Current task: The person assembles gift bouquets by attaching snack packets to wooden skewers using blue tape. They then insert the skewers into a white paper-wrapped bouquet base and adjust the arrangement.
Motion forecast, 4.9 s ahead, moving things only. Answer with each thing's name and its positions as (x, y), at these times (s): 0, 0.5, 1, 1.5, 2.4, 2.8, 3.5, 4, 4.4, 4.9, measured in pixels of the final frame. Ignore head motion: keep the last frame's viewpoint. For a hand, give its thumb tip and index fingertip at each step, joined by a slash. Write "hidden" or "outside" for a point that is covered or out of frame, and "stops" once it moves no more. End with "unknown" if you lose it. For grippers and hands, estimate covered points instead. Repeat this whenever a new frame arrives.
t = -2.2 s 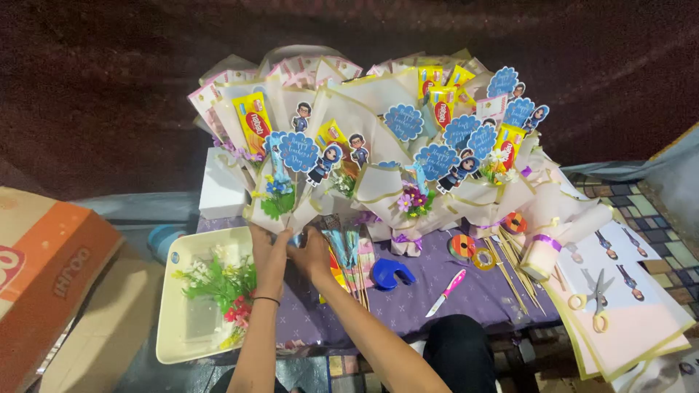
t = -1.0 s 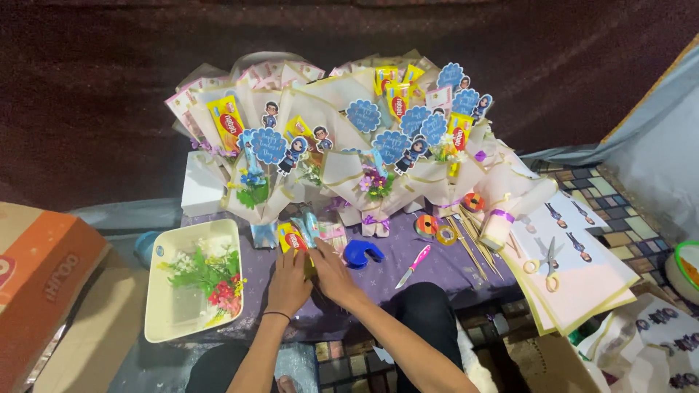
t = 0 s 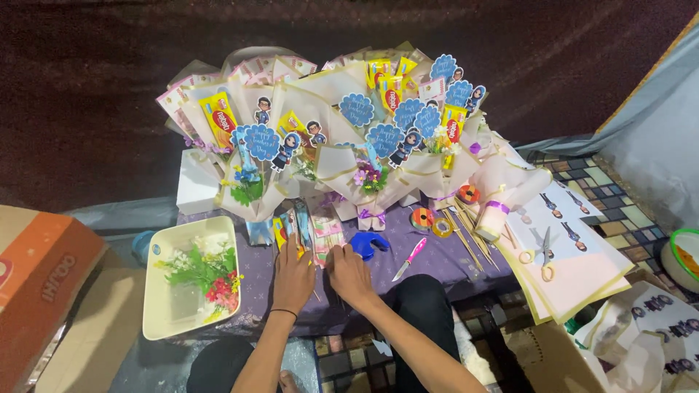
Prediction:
bunch of pink banknotes on skewers: (328, 238) (329, 239) (327, 242) (322, 225) (329, 235) (324, 238) (325, 245) (315, 244) (313, 238) (313, 238)
yellow wafer packet on a skewer: (284, 236) (283, 237) (277, 240) (271, 242) (259, 247) (262, 248) (272, 247) (279, 258) stops
left hand: (313, 265)/(310, 254) (309, 264)/(309, 256) (315, 268)/(308, 261) (318, 269)/(310, 264) (307, 263)/(305, 263) (323, 275)/(311, 263) (308, 265)/(304, 273) (329, 278)/(333, 282) (326, 274)/(331, 271) (327, 272)/(333, 270)
right hand: (331, 266)/(336, 259) (341, 268)/(337, 249) (345, 274)/(345, 273) (334, 252)/(342, 259) (350, 270)/(354, 276) (348, 274)/(351, 279) (346, 286)/(350, 290) (340, 285)/(342, 292) (339, 299)/(343, 305) (335, 300)/(346, 306)

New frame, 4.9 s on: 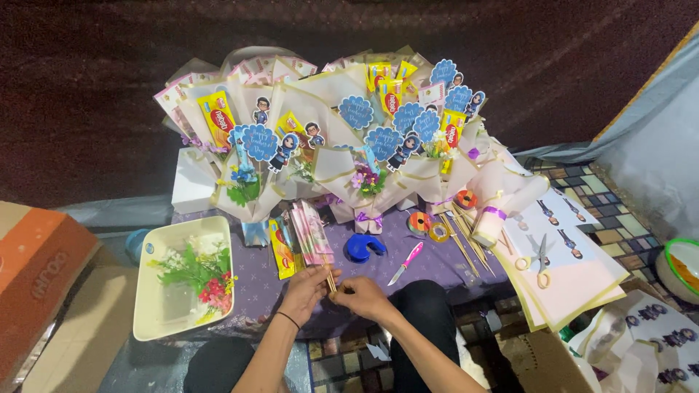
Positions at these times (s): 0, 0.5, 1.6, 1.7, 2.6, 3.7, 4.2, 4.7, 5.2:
bunch of pink banknotes on skewers: (312, 236) (316, 229) (286, 227) (283, 227) (285, 225) (284, 227) stops
black and yellow snack packet: hidden hidden (314, 217) (314, 217) (314, 217) (314, 237) (316, 236) (321, 239) (314, 237)
wooden skewer: hidden hidden (319, 250) (319, 250) (318, 244) (328, 286) (336, 281) (343, 283) (342, 293)
left hand: (326, 270)/(332, 269) (323, 262)/(322, 265) (288, 250)/(284, 249) (298, 248)/(290, 256) (303, 259)/(276, 237) (300, 261)/(273, 240) (302, 265)/(277, 243) (312, 259)/(312, 242) (316, 248)/(304, 244)
right hand: (334, 299)/(345, 304) (337, 284)/(342, 296) (304, 281)/(307, 284) (298, 284)/(301, 285) (328, 266)/(328, 261) (328, 283)/(338, 278) (337, 281)/(341, 277) (343, 279)/(347, 281) (340, 296)/(340, 293)

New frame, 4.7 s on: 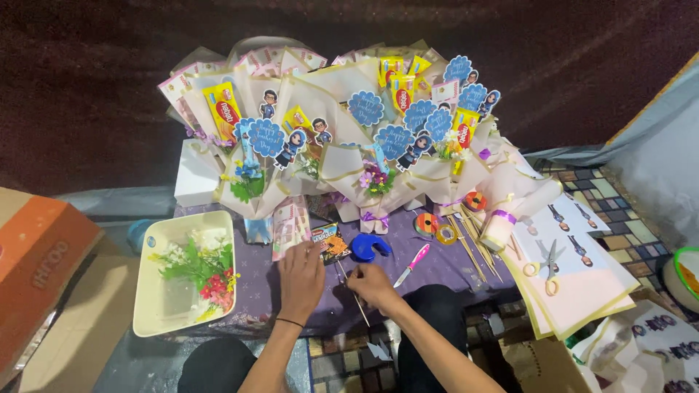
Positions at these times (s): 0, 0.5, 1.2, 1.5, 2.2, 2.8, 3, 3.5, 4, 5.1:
black and yellow snack packet: (330, 242) (323, 240) (331, 244) (344, 254) (348, 264) (354, 264) (352, 266) (358, 269) (351, 270) (341, 263)
wooden skewer: (351, 287) (351, 299) (364, 283) (377, 287) hidden hidden hidden (364, 277) stops
left hand: (320, 262)/(321, 245) (326, 252)/(312, 246) (320, 260)/(314, 240) (332, 271)/(339, 254) (339, 264)/(337, 257) (338, 257)/(332, 253) (335, 252)/(331, 251) (346, 252)/(345, 255) (342, 252)/(338, 259) (331, 247)/(325, 244)
right hand: (351, 283)/(354, 286) (348, 301)/(348, 299) (363, 287)/(362, 281) (374, 281)/(375, 276) (372, 277)/(363, 272) (381, 279)/(370, 274) (384, 284)/(370, 270) (379, 287)/(367, 279) (365, 288)/(379, 273) (357, 284)/(358, 282)

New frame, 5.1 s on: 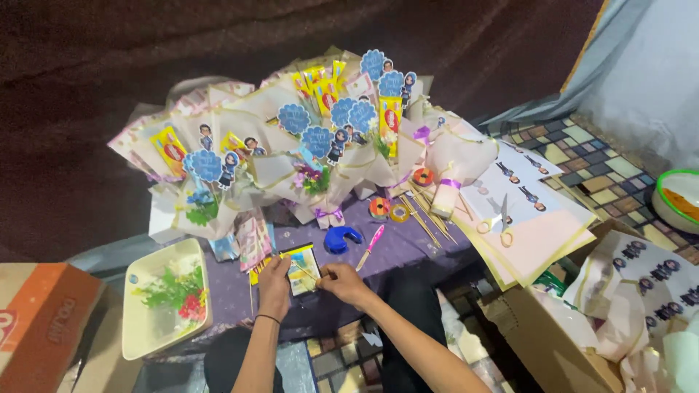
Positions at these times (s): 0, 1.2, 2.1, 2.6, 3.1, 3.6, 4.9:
black and yellow snack packet: (303, 270) (309, 268) (319, 259) (321, 263) (318, 271) (319, 275) (329, 302)
wooden skewer: (321, 281) (322, 296) (335, 280) (333, 287) (324, 299) (319, 303) (320, 333)
blue tape dispenser: (340, 239) (328, 256) (339, 253) (338, 258) (338, 263) hidden (308, 267)
left hand: (288, 257)/(285, 255) (300, 252)/(300, 251) (312, 244)/(314, 246) (317, 246)/(320, 249) (316, 251)/(318, 252) (318, 255)/(320, 256) (325, 284)/(329, 283)
right hand: (320, 285)/(320, 283) (333, 269)/(330, 265) (344, 268)/(348, 264) (344, 267)/(345, 250) (344, 271)/(339, 264) (346, 267)/(341, 265) (330, 274)/(327, 270)

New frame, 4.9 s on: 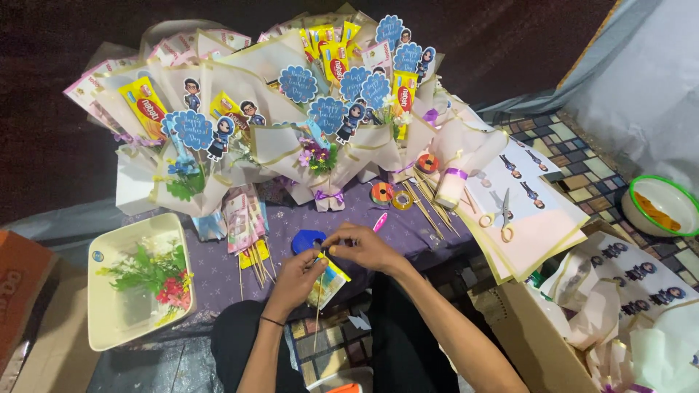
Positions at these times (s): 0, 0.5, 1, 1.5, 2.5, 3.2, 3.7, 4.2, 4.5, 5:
black and yellow snack packet: (327, 281) (334, 276) (335, 249) (336, 250) (338, 281) (329, 290) (334, 286) stops
wooden skewer: (317, 313) (326, 301) (317, 287) (323, 276) (321, 315) (307, 320) (306, 325) hidden hidden hidden
left hand: (323, 262)/(327, 261) (336, 274)/(326, 247) (323, 280)/(325, 268) (322, 279)/(322, 275) (340, 268)/(341, 259) (330, 269)/(329, 262) (334, 268)/(330, 260) (332, 267)/(329, 258) (333, 269)/(332, 250) (331, 267)/(332, 251)
right hand: (330, 253)/(327, 247) (337, 250)/(340, 249) (352, 223)/(355, 226) (351, 226)/(351, 227) (338, 258)/(344, 257) (346, 258)/(334, 231) (340, 255)/(334, 242) (340, 253)/(337, 253) stops

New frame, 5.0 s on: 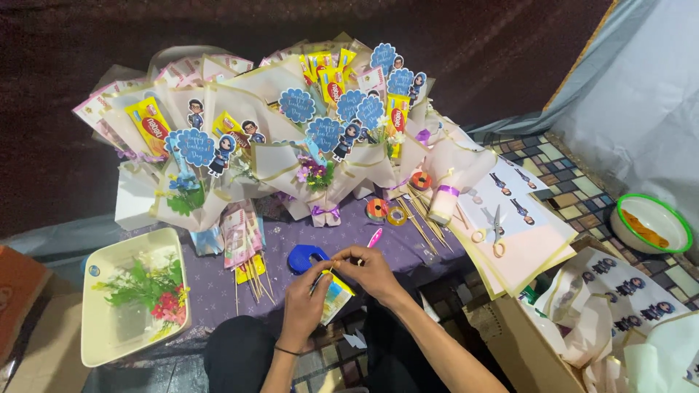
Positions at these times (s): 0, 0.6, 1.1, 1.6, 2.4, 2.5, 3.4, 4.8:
left hand: (329, 279)/(330, 264) (331, 281)/(330, 271) (328, 277)/(331, 273) (325, 290)/(328, 274) (329, 292)/(330, 279) (333, 290)/(334, 280) (329, 287)/(329, 277) (331, 285)/(333, 272)

